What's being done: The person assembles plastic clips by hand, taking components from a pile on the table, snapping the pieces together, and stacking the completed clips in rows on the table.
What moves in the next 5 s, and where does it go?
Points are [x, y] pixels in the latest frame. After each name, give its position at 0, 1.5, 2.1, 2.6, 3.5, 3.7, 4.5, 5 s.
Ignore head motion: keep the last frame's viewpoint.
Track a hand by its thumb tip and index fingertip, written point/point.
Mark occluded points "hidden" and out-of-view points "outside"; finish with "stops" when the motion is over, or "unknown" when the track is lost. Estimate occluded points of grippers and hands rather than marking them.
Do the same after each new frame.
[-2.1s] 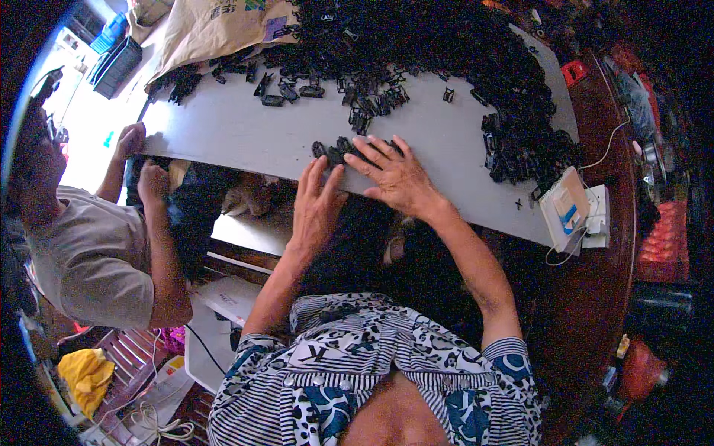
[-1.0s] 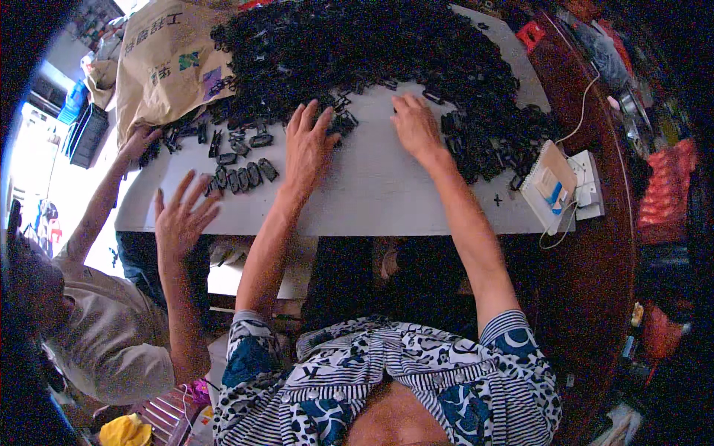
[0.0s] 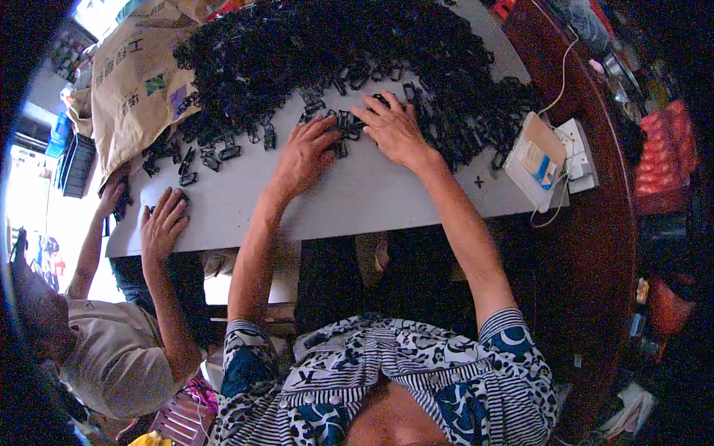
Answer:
black plastic clip: hidden hidden [379, 169] [389, 153] [376, 177] [376, 177] [361, 189] [365, 189]
black plastic clip insert: hidden [344, 142] [356, 156] [361, 178] hidden hidden hidden hidden
left hand: [330, 151]/[336, 131] [336, 141]/[338, 130] [348, 159]/[352, 153] [355, 191]/[353, 170] [360, 187]/[360, 168] [366, 190]/[366, 170] [332, 194]/[329, 176] [322, 176]/[324, 167]
right hand: [367, 128]/[356, 107] [390, 134]/[387, 123] [395, 168]/[383, 150] [380, 170]/[383, 163] [386, 192]/[385, 171] [393, 187]/[390, 168] [378, 198]/[373, 193] [395, 132]/[391, 117]

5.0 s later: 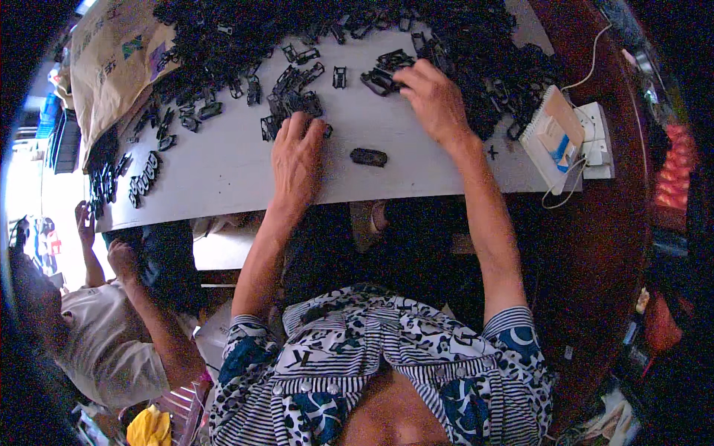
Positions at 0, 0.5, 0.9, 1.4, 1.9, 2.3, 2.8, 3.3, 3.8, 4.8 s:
black plastic clip: hidden [431, 100] [412, 100] [406, 121] [381, 113] [358, 119] [360, 125] [377, 139] stops
black plastic clip: hidden hidden hidden hidden hidden hidden hidden [386, 70] [413, 73] [406, 111]
black plastic clip insert: [322, 129] [350, 106] [357, 109] [361, 115] [347, 120] hidden hidden hidden hidden hidden
black plastic clip insert: [339, 77] [339, 77] [339, 77] [339, 77] [339, 77] [339, 77] [339, 77] [348, 83] [356, 89] [374, 111]
left hand: [319, 139]/[321, 129] [357, 112]/[360, 103] [370, 115]/[378, 104] [363, 126]/[365, 104] [341, 131]/[335, 108] [353, 134]/[349, 111] [356, 141]/[353, 115] [347, 81]/[346, 70] [363, 94]/[359, 86] [364, 124]/[364, 104]
right hand: [403, 91]/[399, 75] [437, 109]/[435, 96] [403, 113]/[407, 92] [413, 131]/[416, 111] [388, 125]/[388, 104] [378, 131]/[372, 108] [380, 132]/[385, 123] [390, 84]/[390, 66] [419, 64]/[415, 48] [415, 113]/[408, 95]

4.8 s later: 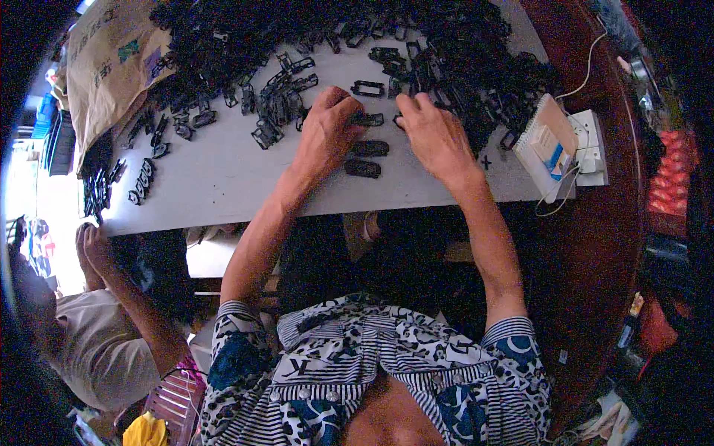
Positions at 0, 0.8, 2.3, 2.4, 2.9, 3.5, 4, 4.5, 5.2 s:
black plastic clip: [399, 118] [408, 126] [369, 112] [369, 112] [371, 112] [391, 130] stops
black plastic clip: hidden hidden hidden hidden hidden hidden [407, 80] [399, 60] [397, 81]
black plastic clip insert: hidden hidden hidden hidden hidden hidden [348, 71] [345, 79] [375, 99]
left hand: [358, 131]/[357, 112] [363, 125]/[363, 103] [358, 135]/[357, 115] [358, 136]/[357, 117] [360, 137]/[360, 117] [368, 97]/[375, 89] [340, 88]/[337, 80] [330, 76]/[339, 69] [364, 107]/[361, 91]
right hand: [409, 121]/[402, 103] [422, 128]/[418, 118] [381, 132]/[382, 113] [381, 135]/[380, 116] [381, 132]/[381, 118] [413, 89]/[401, 77] [407, 87]/[407, 70] [388, 81]/[379, 52] [401, 93]/[401, 72]

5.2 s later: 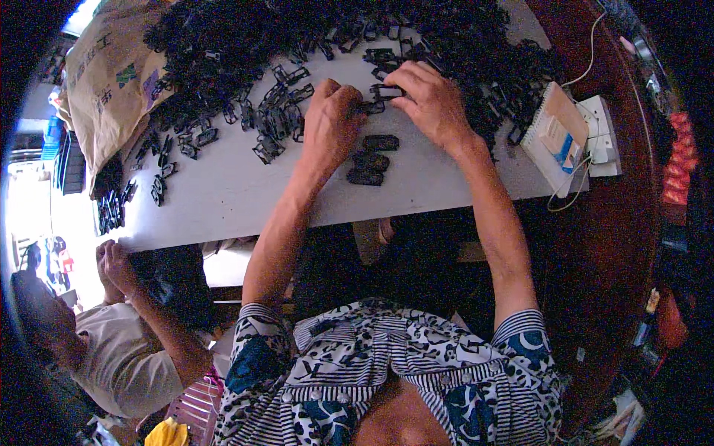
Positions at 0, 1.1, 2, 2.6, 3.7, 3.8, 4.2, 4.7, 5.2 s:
black plastic clip: [387, 91] [374, 135] stops
black plastic clip: hidden hidden [384, 81] [369, 89] [370, 116] stops
black plastic clip: hidden hidden hidden hidden hidden hidden [412, 82] [395, 86] [402, 96]
black plastic clip insert: hidden [302, 125] [365, 103] [357, 106] hidden hidden hidden hidden hidden
black plastic clip insert: hidden hidden hidden hidden [324, 82] [326, 81] [342, 88] [361, 96] [368, 97]
left hand: [360, 116]/[356, 100] [308, 137]/[300, 127] [362, 111]/[363, 88] [359, 120]/[354, 98] [345, 111]/[339, 93] [336, 93]/[329, 77] [331, 88]/[333, 75] [365, 102]/[363, 81] [364, 105]/[362, 87]
right hand: [396, 99]/[394, 78] [394, 130]/[389, 113] [389, 89]/[378, 72] [376, 103]/[378, 81] [378, 120]/[381, 106] [396, 105]/[400, 93] [421, 70]/[417, 66] [404, 78]/[392, 63] [420, 92]/[396, 83]

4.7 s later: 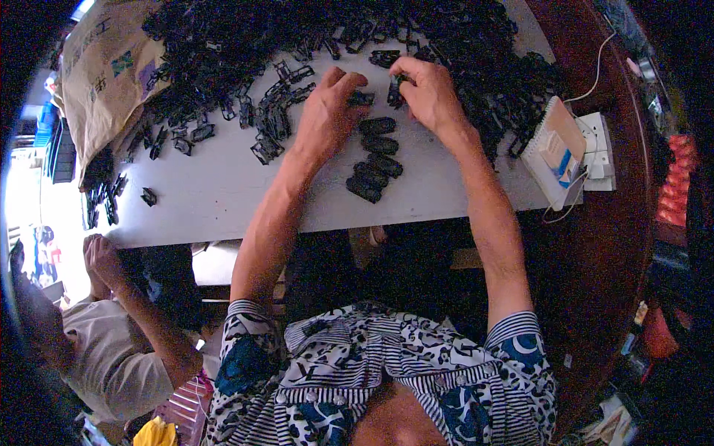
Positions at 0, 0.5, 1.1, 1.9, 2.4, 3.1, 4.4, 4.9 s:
black plastic clip: [396, 91] [401, 102] [368, 98] [370, 112] [372, 123] stops
black plastic clip: hidden hidden hidden hidden [433, 119] [383, 74] [369, 91] [385, 106]
black plastic clip insert: hidden hidden hidden [309, 92] [337, 92] hidden hidden hidden
left hand: [364, 106]/[364, 84] [363, 108]/[361, 90] [353, 110]/[353, 91] [317, 96]/[315, 82] [313, 97]/[319, 84] [371, 67]/[371, 64] [359, 106]/[360, 85] [304, 73]/[307, 68]
right hand: [405, 84]/[394, 67] [420, 99]/[397, 88] [383, 104]/[377, 84] [383, 114]/[377, 100] [447, 115]/[433, 100] [381, 84]/[381, 63] [384, 103]/[381, 88] [384, 58]/[387, 47]

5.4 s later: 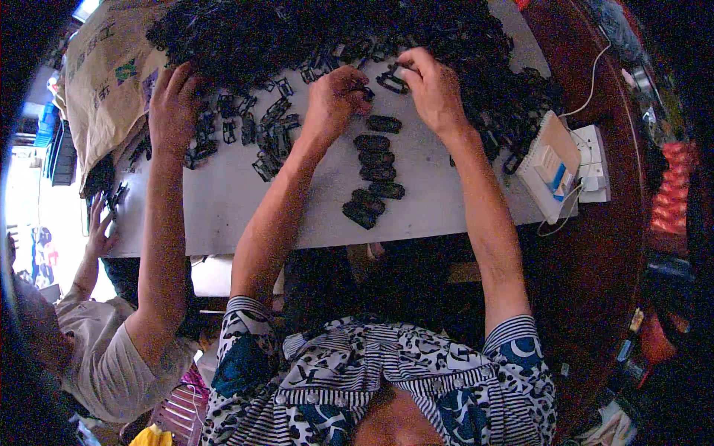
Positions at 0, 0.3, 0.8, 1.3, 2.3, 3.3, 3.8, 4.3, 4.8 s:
black plastic clip: [393, 80] [389, 83] [371, 82] [394, 88] [374, 100] [380, 119] stops
left hand: [365, 97]/[368, 79] [356, 88]/[352, 69] [362, 82]/[364, 71] [354, 90]/[368, 83] [360, 111]/[359, 94] [316, 76]/[319, 68] [333, 91]/[336, 71] [342, 90]/[347, 71] [354, 81]/[360, 71]
right hand: [399, 70]/[405, 65] [389, 79]/[395, 71] [375, 91]/[371, 83] [397, 98]/[401, 82] [385, 105]/[383, 86] [388, 113]/[386, 101] [402, 82]/[406, 72] [393, 78]/[391, 68] [389, 76]/[380, 65]

